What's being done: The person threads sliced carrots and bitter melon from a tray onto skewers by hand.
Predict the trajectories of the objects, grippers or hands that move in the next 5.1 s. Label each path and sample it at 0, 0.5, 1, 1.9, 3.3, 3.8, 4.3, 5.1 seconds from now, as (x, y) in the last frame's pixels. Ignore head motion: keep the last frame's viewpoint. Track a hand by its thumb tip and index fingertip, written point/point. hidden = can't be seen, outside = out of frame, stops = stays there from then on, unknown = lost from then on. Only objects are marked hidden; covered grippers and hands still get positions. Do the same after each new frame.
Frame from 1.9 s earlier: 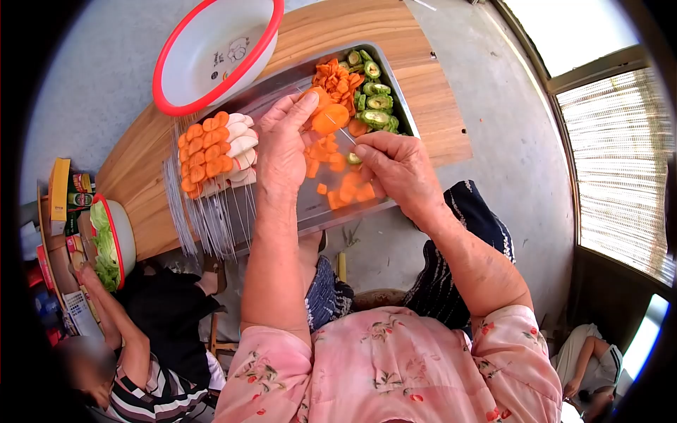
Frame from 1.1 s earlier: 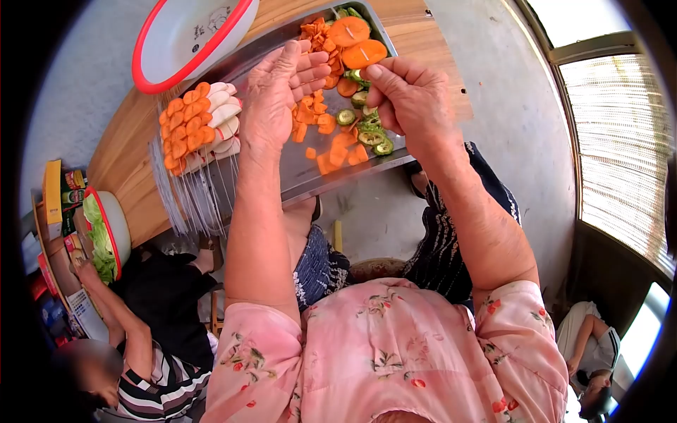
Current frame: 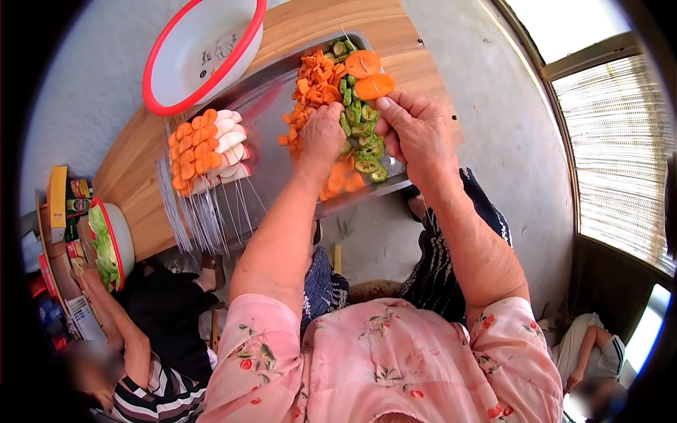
metal skewer with carrot slices: (374, 87) (372, 89) (366, 102) (348, 125) (326, 114) (337, 111) (380, 84) (391, 80)
carrot slice: hidden hidden (311, 95) (287, 84) (292, 83) (305, 79) (327, 65) (370, 41)
left hand: (334, 121)/(340, 112) (335, 121)/(341, 114) (306, 96)/(308, 91) (279, 89)/(282, 83) (289, 82)/(288, 77) (297, 83)/(300, 76) (292, 97)/(293, 94) (319, 105)/(329, 98)
right hand: (383, 101)/(373, 111) (382, 102)/(372, 113) (378, 115)/(372, 128) (362, 138)/(364, 144) (350, 134)/(345, 138) (357, 130)/(350, 132) (394, 95)/(385, 99) (404, 90)/(392, 94)

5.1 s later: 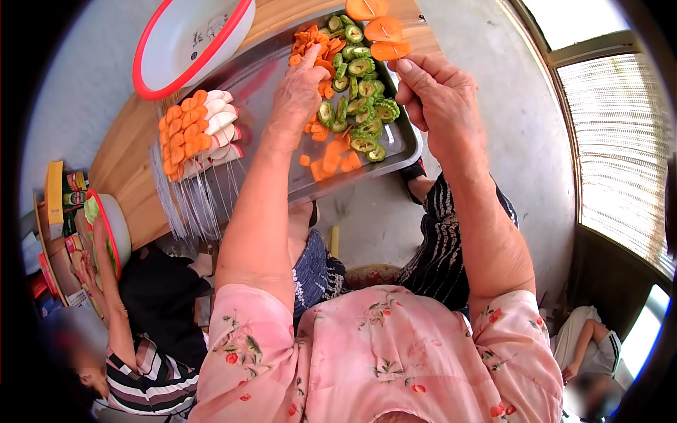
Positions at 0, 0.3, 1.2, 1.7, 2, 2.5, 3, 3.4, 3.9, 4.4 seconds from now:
metal skewer with carrot slices: (389, 50) (387, 51) (353, 93) (346, 99) (348, 99) (350, 99) (352, 100) (352, 102) (351, 106) (347, 109)
carrot slice: (366, 7) (362, 7) (309, 67) (300, 77) (301, 78) (303, 79) (306, 81) (306, 81) stops
left hand: (313, 81)/(323, 73) (309, 88)/(309, 73) (246, 57)/(249, 54) (240, 58)/(247, 51) (243, 60)/(249, 53) (244, 64)/(249, 56) (244, 63)/(247, 58) (244, 63)/(248, 60) (243, 62)/(245, 61) (244, 62)/(251, 56)
right hand: (404, 60)/(391, 65) (399, 62)/(386, 68) (367, 102)/(367, 112) (364, 112)/(364, 116) (365, 113)/(364, 115) (366, 113)/(361, 110) (369, 114)/(364, 111) (370, 115)/(367, 115) (367, 122)/(363, 116) (364, 123)/(360, 120)

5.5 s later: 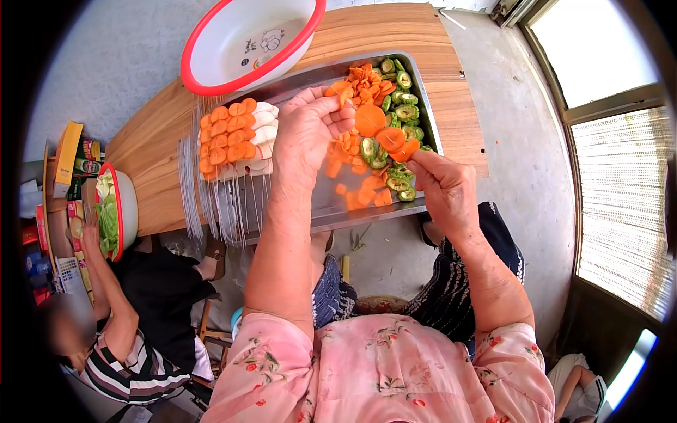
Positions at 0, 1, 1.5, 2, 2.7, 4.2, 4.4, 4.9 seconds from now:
metal skewer with carrot slices: (402, 149) (395, 146) (381, 144) (376, 141) (375, 116) (218, 156) (218, 155) (220, 150)
carrot slice: (369, 119) (362, 110) (354, 104) (348, 104) (350, 75) (175, 157) (176, 156) hidden
carrot slice: (338, 92) (341, 89) (332, 86) (330, 85) (336, 56) (167, 150) (170, 149) hidden
left hand: (333, 97)/(336, 90) (336, 95)/(332, 90) (357, 98)/(346, 74) (347, 84)/(345, 78) (377, 125)/(371, 96) (238, 130)/(191, 107) (243, 125)/(200, 106) (260, 130)/(222, 103)
right hand: (412, 166)/(412, 160) (408, 158)/(402, 162) (394, 156)/(385, 158) (389, 160)/(380, 155) (389, 150)/(376, 150) (202, 207)/(212, 218) (194, 207)/(203, 217) (201, 219)/(206, 223)

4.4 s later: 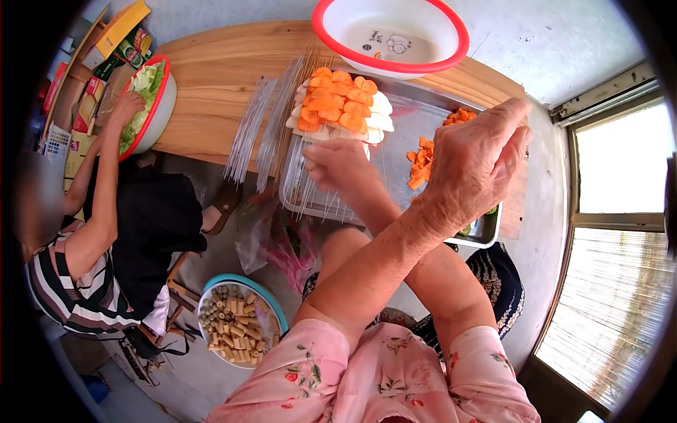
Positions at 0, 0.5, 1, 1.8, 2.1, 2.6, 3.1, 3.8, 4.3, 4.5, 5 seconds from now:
thin metal skewer: hidden hidden hidden hidden (254, 163) (350, 157) (527, 206) (527, 221) (525, 215) stops
left hand: (524, 133)/(525, 103) (536, 145)/(538, 117) (342, 107)/(338, 98) (258, 187)/(259, 189) (247, 192)/(248, 194) (291, 230)/(293, 233) (463, 196)/(453, 196) (422, 168)/(428, 167) (460, 159)/(461, 147) (460, 165)/(459, 151) (461, 165)/(460, 151)
right hand: (309, 147)/(310, 162) (323, 162)/(317, 170) (431, 213)/(422, 215) (437, 217)/(428, 217) (435, 218)/(426, 218) (441, 205)/(426, 196) (554, 195)/(547, 190) (542, 199)/(533, 196) (537, 196)/(528, 193) stops

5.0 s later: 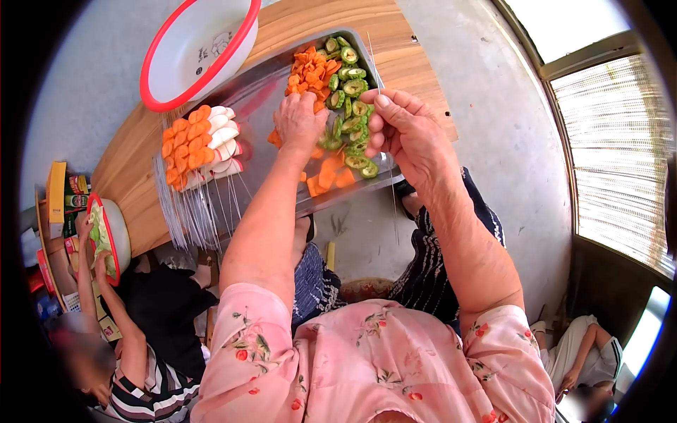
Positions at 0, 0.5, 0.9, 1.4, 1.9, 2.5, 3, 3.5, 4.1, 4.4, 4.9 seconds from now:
thin metal skewer: (386, 129) (353, 139) (352, 133) (348, 136) (347, 137) (348, 138) (347, 137) (348, 139) (355, 135) (354, 135) (349, 126)
carrot slice: hidden (284, 89) (272, 84) (273, 85) (275, 85) (273, 83) (283, 87) (288, 87) (291, 89) (293, 91) (310, 93)
left hand: (323, 109)/(312, 98) (277, 90)/(282, 87) (268, 86)/(271, 81) (271, 88)/(273, 83) (270, 89)/(272, 82) (274, 90)/(276, 81) (285, 90)/(287, 83) (285, 90)/(280, 86) (288, 92)/(282, 88) (288, 95)/(283, 91) (298, 95)/(294, 86)
right hand: (382, 94)/(366, 100) (338, 127)/(330, 128) (336, 123)/(333, 120) (332, 127)/(328, 122) (330, 131)/(326, 126) (332, 132)/(327, 129) (333, 128)/(327, 127) (333, 129)/(325, 129) (337, 126)/(330, 125) (338, 126)/(331, 126) (333, 115)/(325, 120)

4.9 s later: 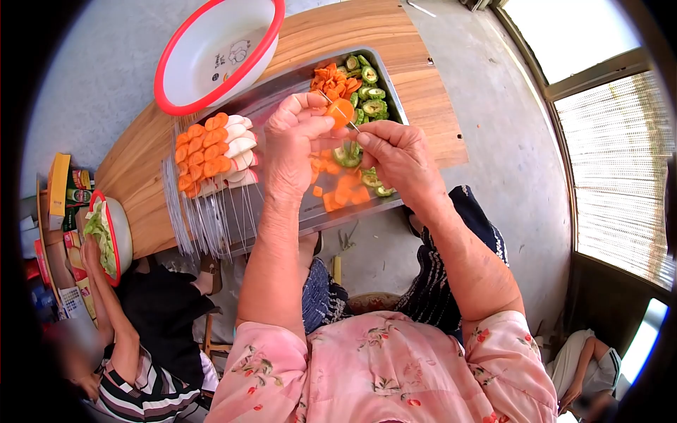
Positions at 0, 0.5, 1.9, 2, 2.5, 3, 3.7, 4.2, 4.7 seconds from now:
thin metal skewer: (376, 148) (364, 160) (405, 142) (402, 143) (386, 159) (382, 163) stops
carrot slice: (340, 113) (320, 107) (386, 103) (381, 107) (356, 130) (351, 137) (353, 137) (355, 135) (351, 140)
carrot slice: hidden hidden (325, 113) (326, 107) (314, 99) stops
left hand: (329, 114)/(325, 105) (319, 102)/(323, 98) (321, 117)/(316, 112) (323, 107)/(318, 106) (309, 100)/(306, 91) (303, 99)/(297, 93) (303, 101)/(303, 94) (294, 95)/(297, 90) (297, 100)/(302, 95)
right hand: (361, 136)/(353, 141) (357, 151)/(349, 158) (399, 120)/(387, 128) (394, 123)/(384, 131) (373, 144)/(367, 151) (369, 148)/(364, 154) (371, 150)/(366, 155) (373, 148)/(365, 152) (369, 153)/(363, 159)

